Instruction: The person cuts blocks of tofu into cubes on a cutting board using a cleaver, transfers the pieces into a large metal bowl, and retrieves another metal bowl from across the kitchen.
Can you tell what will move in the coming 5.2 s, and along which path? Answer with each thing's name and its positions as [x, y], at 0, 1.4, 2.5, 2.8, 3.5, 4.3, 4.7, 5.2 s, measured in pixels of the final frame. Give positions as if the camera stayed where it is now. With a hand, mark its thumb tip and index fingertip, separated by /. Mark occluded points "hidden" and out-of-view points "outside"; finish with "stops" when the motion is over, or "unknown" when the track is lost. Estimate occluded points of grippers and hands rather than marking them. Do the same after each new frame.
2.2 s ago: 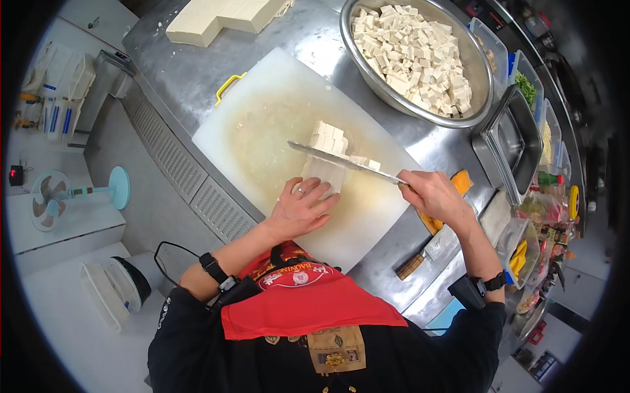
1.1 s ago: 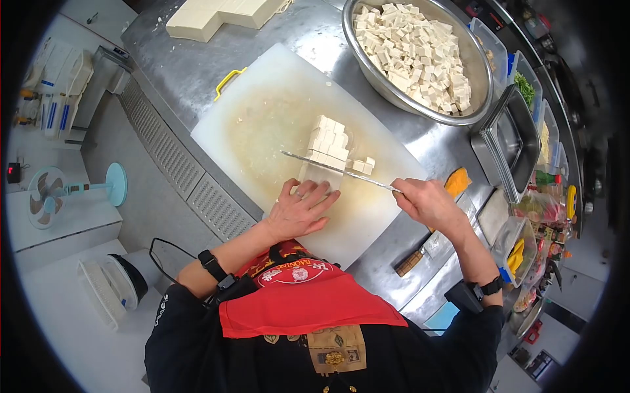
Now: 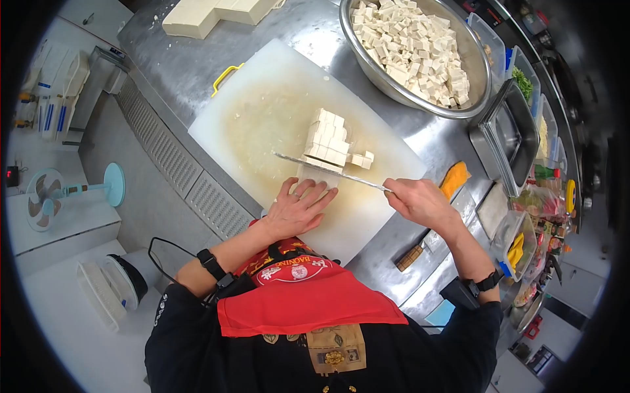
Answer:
cleaver with wooden handle: [337, 174] [320, 178] [365, 206] [343, 203] [347, 226] [493, 93] [496, 73] [422, 206]
diced tofu block: [324, 147] [324, 149] [331, 153] [344, 156] [361, 181] [458, 37] hidden hidden
left hand: [319, 215]/[335, 192] [316, 213]/[333, 191] [315, 154]/[318, 121] [343, 169]/[332, 128] [365, 200]/[368, 159] outside [327, 68]/[327, 66] [356, 92]/[360, 91]
right hand: [392, 195]/[395, 191] [365, 195]/[367, 193] [358, 234]/[358, 237] [334, 228]/[335, 227] [334, 242]/[334, 239] [491, 112]/[489, 117] [496, 114]/[498, 114] [407, 245]/[404, 248]

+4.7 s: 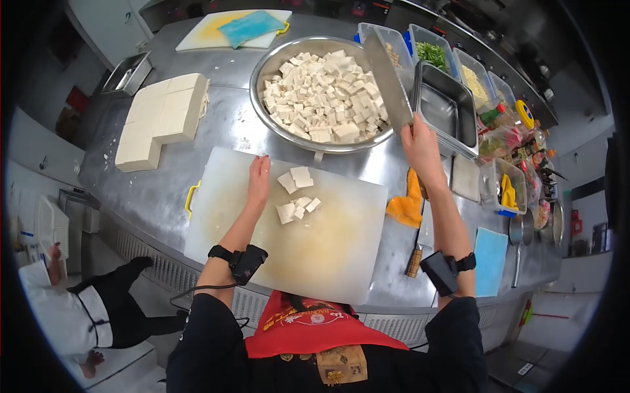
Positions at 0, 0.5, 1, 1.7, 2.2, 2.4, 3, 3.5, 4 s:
cleaver with wooden handle: [392, 88] [394, 224] [348, 222] [316, 242] [369, 91] [366, 72] [415, 124] [380, 125] [400, 118]
small bunch of tofu pieces: [297, 195] [298, 197] [298, 214] [300, 218] [328, 84] hidden hidden hidden hidden
single tofu cube: [318, 157] [318, 157] [318, 157] [318, 157] [318, 157] [318, 157] [318, 154] [321, 139] hidden
left hand: [265, 159]/[265, 155] [297, 164]/[300, 160] [297, 192]/[303, 188] [299, 212]/[283, 195] [270, 133]/[254, 121] [289, 171]/[278, 162] [321, 160]/[309, 151] [325, 147]/[318, 135] [279, 110]/[272, 93]
right hand: [408, 123]/[411, 121] [399, 259]/[398, 262] [355, 247]/[353, 246] [322, 266]/[321, 265] [377, 123]/[380, 122] [379, 114]/[382, 111] [422, 158]/[422, 155] [389, 159]/[387, 154] [407, 164]/[405, 165]

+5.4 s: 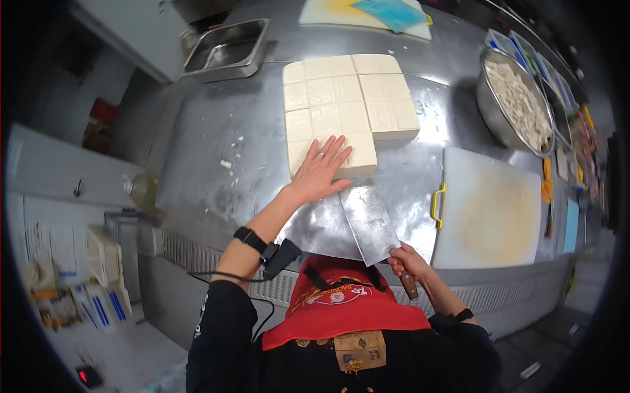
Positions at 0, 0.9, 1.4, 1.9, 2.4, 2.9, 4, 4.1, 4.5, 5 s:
cleaver with wooden handle: [372, 228] [349, 227] [353, 227] [351, 241] [350, 235] [378, 242] [507, 246] [514, 247] [534, 231] [535, 215]
rectangular tofu block: [352, 157] [350, 152] [358, 157] [351, 178] [351, 185] [359, 194] [470, 234] [487, 233] [517, 218] [513, 208]
left hand: [348, 183]/[348, 147] [356, 148]/[356, 135] [367, 161]/[357, 136] [363, 215]/[375, 181] [360, 197]/[375, 173] [360, 183]/[375, 175] [469, 221]/[473, 218] [488, 221]/[491, 219] [523, 207]/[518, 201] [516, 198]/[499, 192]
right hand: [391, 252]/[390, 249] [355, 256]/[353, 251] [360, 254]/[356, 250] [357, 256]/[355, 253] [357, 258]/[355, 252] [389, 261]/[388, 263] [501, 276]/[497, 276] [508, 277]/[505, 274] [531, 253]/[528, 252] [537, 237]/[534, 238]

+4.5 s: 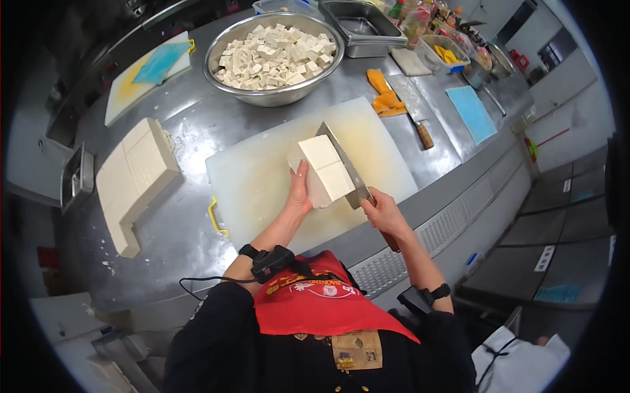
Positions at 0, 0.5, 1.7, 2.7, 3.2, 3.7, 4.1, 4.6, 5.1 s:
cleaver with wooden handle: [346, 172] [349, 149] [328, 152] [329, 153] [325, 161] [338, 175] [328, 149] [323, 158] [322, 159]
left hand: [302, 159]/[309, 152] [297, 154]/[278, 161] [310, 168]/[291, 166] [310, 168]/[291, 166] [310, 167]/[288, 166] [334, 160]/[329, 155] [298, 182]/[302, 169] [303, 184]/[303, 170] unknown
right hand: [361, 199]/[361, 198] [370, 171]/[369, 173] [355, 185]/[357, 180] [356, 186]/[358, 181] [347, 190]/[349, 185] [348, 191]/[352, 188] [355, 185]/[358, 182] [351, 191]/[355, 189] [350, 194]/[355, 190]

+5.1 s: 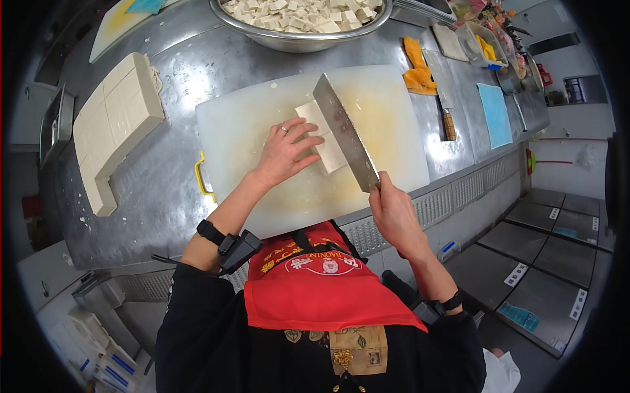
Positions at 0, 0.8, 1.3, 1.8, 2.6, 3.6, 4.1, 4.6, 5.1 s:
cleaver with wooden handle: [348, 139] [345, 140] [353, 141] [353, 138] [346, 137] [325, 143] [369, 117] [377, 111] [394, 105]
rectangular tofu block: [323, 138] [323, 138] [323, 138] [323, 138] [323, 138] [323, 138] [327, 132] [336, 129] [346, 127]
right hand: [375, 190]/[379, 185] [370, 194]/[375, 188] [374, 198]/[380, 192] [375, 193]/[381, 189] [365, 186]/[369, 180] [343, 188]/[348, 183] [388, 180]/[391, 169] [401, 143]/[400, 138] [416, 134]/[413, 130]

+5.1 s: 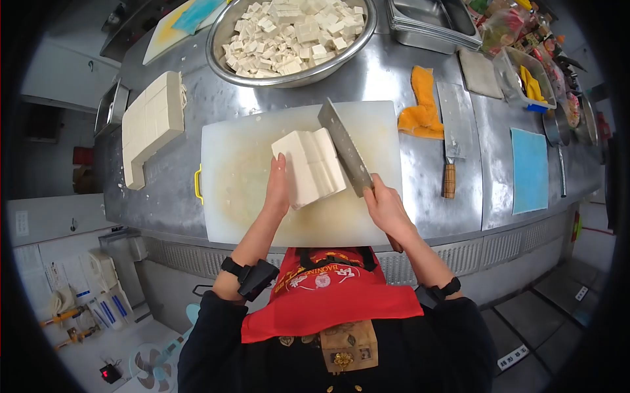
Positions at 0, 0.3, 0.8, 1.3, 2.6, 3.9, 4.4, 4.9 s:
cleaver with wooden handle: [348, 152] [346, 155] [347, 158] [342, 158] [329, 167] [334, 178] [339, 191] [320, 170]
rectangular tofu block: [309, 167] [321, 161] [325, 162] [326, 160] [320, 171] stops
left hand: [279, 155]/[287, 151] [296, 152]/[303, 147] [304, 148]/[294, 149] [309, 147]/[297, 147] [312, 177]/[311, 162] [317, 171]/[324, 165] [359, 173]/[346, 161] [299, 185]/[302, 172]
right hand: [367, 188]/[370, 183] [363, 195]/[365, 187] [368, 195]/[370, 190] [363, 198]/[365, 191] [347, 216]/[353, 211] [346, 216]/[352, 213] [347, 218]/[355, 215] [341, 227]/[350, 224]

